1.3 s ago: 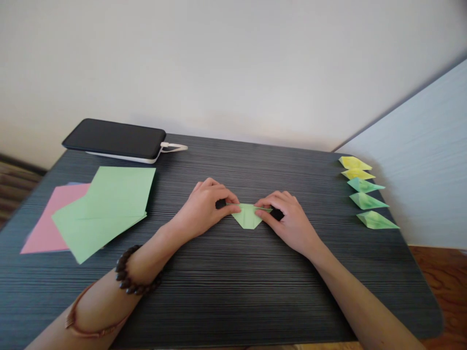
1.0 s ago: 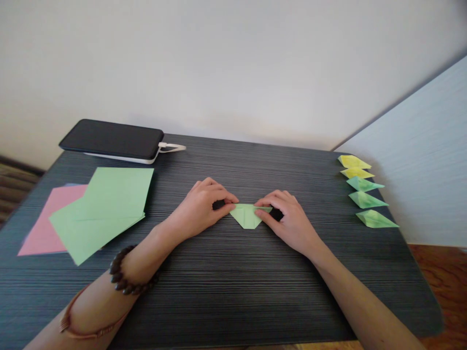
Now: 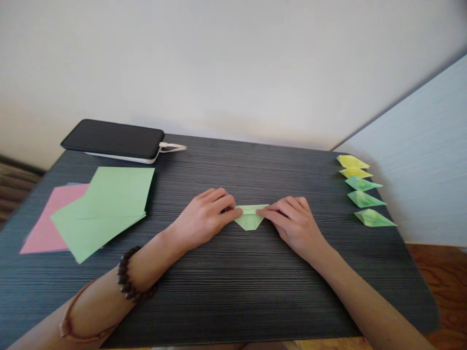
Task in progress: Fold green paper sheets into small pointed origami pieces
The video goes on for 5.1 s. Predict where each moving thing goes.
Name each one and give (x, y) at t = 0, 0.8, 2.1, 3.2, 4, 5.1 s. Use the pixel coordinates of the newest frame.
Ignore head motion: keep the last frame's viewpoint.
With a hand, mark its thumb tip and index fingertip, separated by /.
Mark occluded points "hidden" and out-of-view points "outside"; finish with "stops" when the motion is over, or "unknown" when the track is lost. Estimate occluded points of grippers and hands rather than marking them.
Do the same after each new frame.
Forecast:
left hand: (236, 214)/(241, 214) (235, 225)/(243, 217) (233, 223)/(241, 216) (233, 223)/(237, 219) (232, 211)/(237, 200) (233, 217)/(238, 213)
right hand: (270, 216)/(258, 213) (265, 221)/(257, 217) (266, 207)/(253, 204) (266, 209)/(252, 198) (254, 214)/(249, 205) (254, 217)/(254, 218)

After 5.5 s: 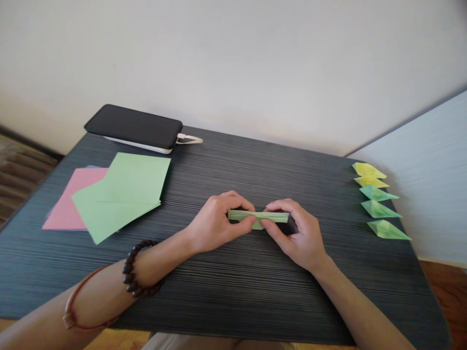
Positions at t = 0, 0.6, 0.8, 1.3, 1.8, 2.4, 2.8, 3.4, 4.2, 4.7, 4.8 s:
partly folded light green origami paper: (258, 218) (257, 222) (258, 224) (263, 219) (257, 228) (253, 232) (255, 221) (255, 208) (254, 203) stops
left hand: (252, 218)/(254, 218) (243, 218)/(253, 217) (240, 218)/(254, 220) (225, 208)/(244, 203) (253, 223)/(255, 225) (247, 224)/(249, 229) (244, 216)/(247, 218) (243, 216)/(253, 212) (239, 211)/(241, 210) (240, 211)/(237, 211) (240, 211)/(234, 211)
right hand: (265, 221)/(267, 213) (265, 225)/(265, 225) (267, 226)/(267, 227) (275, 219)/(278, 223) (262, 227)/(266, 232) (275, 231)/(260, 235) (282, 231)/(268, 222) (274, 218)/(260, 215) (272, 215)/(265, 209) (272, 214)/(269, 212) (272, 213)/(270, 213)

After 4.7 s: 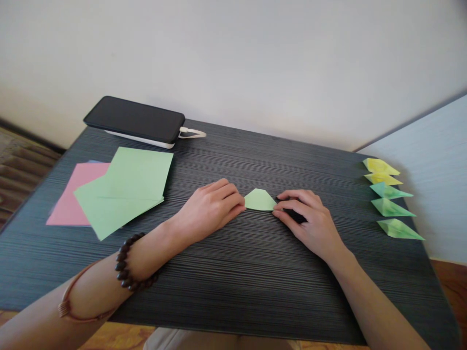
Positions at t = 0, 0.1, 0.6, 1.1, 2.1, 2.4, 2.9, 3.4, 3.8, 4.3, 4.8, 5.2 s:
left hand: (245, 208)/(241, 208) (245, 208)/(239, 208) (244, 204)/(234, 205) (243, 203)/(241, 201) (241, 201)/(237, 200) (240, 200)/(248, 201) (239, 200)/(248, 204) (241, 201)/(248, 203) (241, 201)/(248, 204) (240, 201)/(248, 205) (240, 200)/(247, 205) (256, 207)/(247, 205)
right hand: (278, 212)/(275, 210) (278, 211)/(276, 210) (278, 208)/(281, 210) (278, 208)/(280, 210) (278, 205)/(280, 204) (279, 206)/(273, 206) (281, 208)/(269, 207) (261, 207)/(263, 199) (267, 208)/(267, 199) (282, 211)/(274, 199) (288, 210)/(277, 198) (286, 209)/(270, 204)

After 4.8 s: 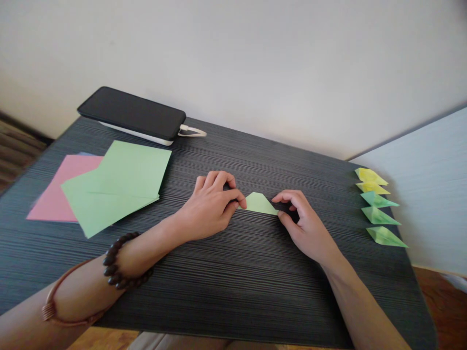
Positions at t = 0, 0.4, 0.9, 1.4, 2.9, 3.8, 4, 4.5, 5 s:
partly folded light green origami paper: (258, 203) (258, 204) (258, 203) (257, 203) (264, 194) (261, 205) (264, 204) stops
left hand: (237, 202)/(244, 207) (253, 209)/(244, 207) (251, 208)/(243, 208) (244, 207)/(242, 205) (256, 195)/(261, 185) (254, 210)/(260, 204) (248, 207)/(255, 205) (244, 203)/(257, 202) (261, 205)/(259, 204)
right hand: (284, 214)/(273, 202) (282, 213)/(266, 207) (269, 212)/(266, 206) (270, 210)/(266, 206) (274, 201)/(273, 200) (265, 214)/(270, 218) (270, 216)/(283, 224) (277, 219)/(284, 226) (268, 215)/(272, 213)

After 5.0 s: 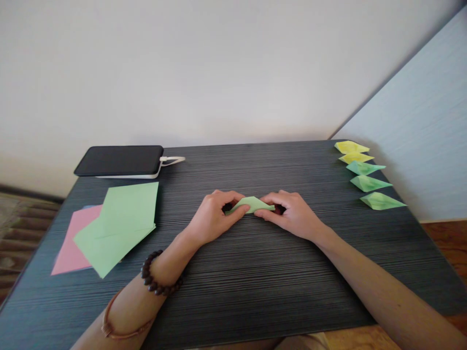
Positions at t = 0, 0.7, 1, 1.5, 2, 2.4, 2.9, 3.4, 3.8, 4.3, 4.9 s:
partly folded light green origami paper: (252, 204) (244, 200) (243, 207) (241, 205) (243, 207) (239, 203) (243, 204) (245, 204) (242, 206) (243, 207) (236, 207)
left hand: (247, 208)/(247, 206) (242, 205)/(240, 199) (248, 213)/(248, 205) (249, 208)/(251, 205) (251, 210)/(251, 208) (250, 206)/(247, 203) (249, 208)/(251, 206) (248, 209)/(250, 206) (249, 209)/(249, 207) (250, 212)/(256, 206) (247, 211)/(249, 208)
right hand: (257, 214)/(262, 211) (264, 210)/(265, 200) (262, 209)/(262, 206) (258, 213)/(258, 207) (261, 209)/(260, 202) (264, 204)/(261, 202) (261, 207)/(261, 205) (260, 206)/(262, 200) (261, 205)/(262, 202) (258, 211)/(258, 211) (258, 215)/(256, 212)

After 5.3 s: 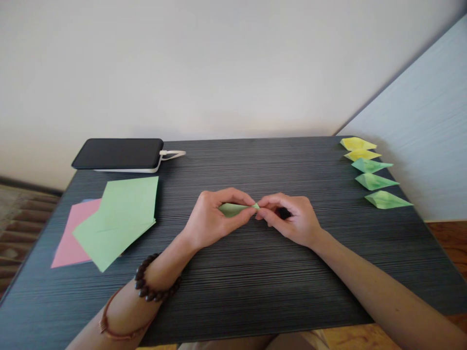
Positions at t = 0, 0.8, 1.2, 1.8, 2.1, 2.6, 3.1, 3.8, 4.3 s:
partly folded light green origami paper: (235, 209) (231, 226) (227, 227) (237, 214) (237, 215) (236, 213) (239, 208) (263, 201) (268, 207)
left hand: (254, 211)/(254, 206) (254, 214)/(253, 223) (252, 214)/(250, 226) (251, 214)/(254, 216) (250, 216)/(256, 218) (254, 215)/(254, 220) (254, 210)/(254, 207) (250, 202)/(242, 193) (249, 206)/(242, 203)
right hand: (260, 213)/(257, 209) (258, 220)/(256, 216) (262, 221)/(253, 220) (260, 218)/(259, 219) (258, 220)/(260, 225) (259, 221)/(260, 225) (263, 210)/(265, 218) (266, 209)/(265, 204) (265, 217)/(264, 205)

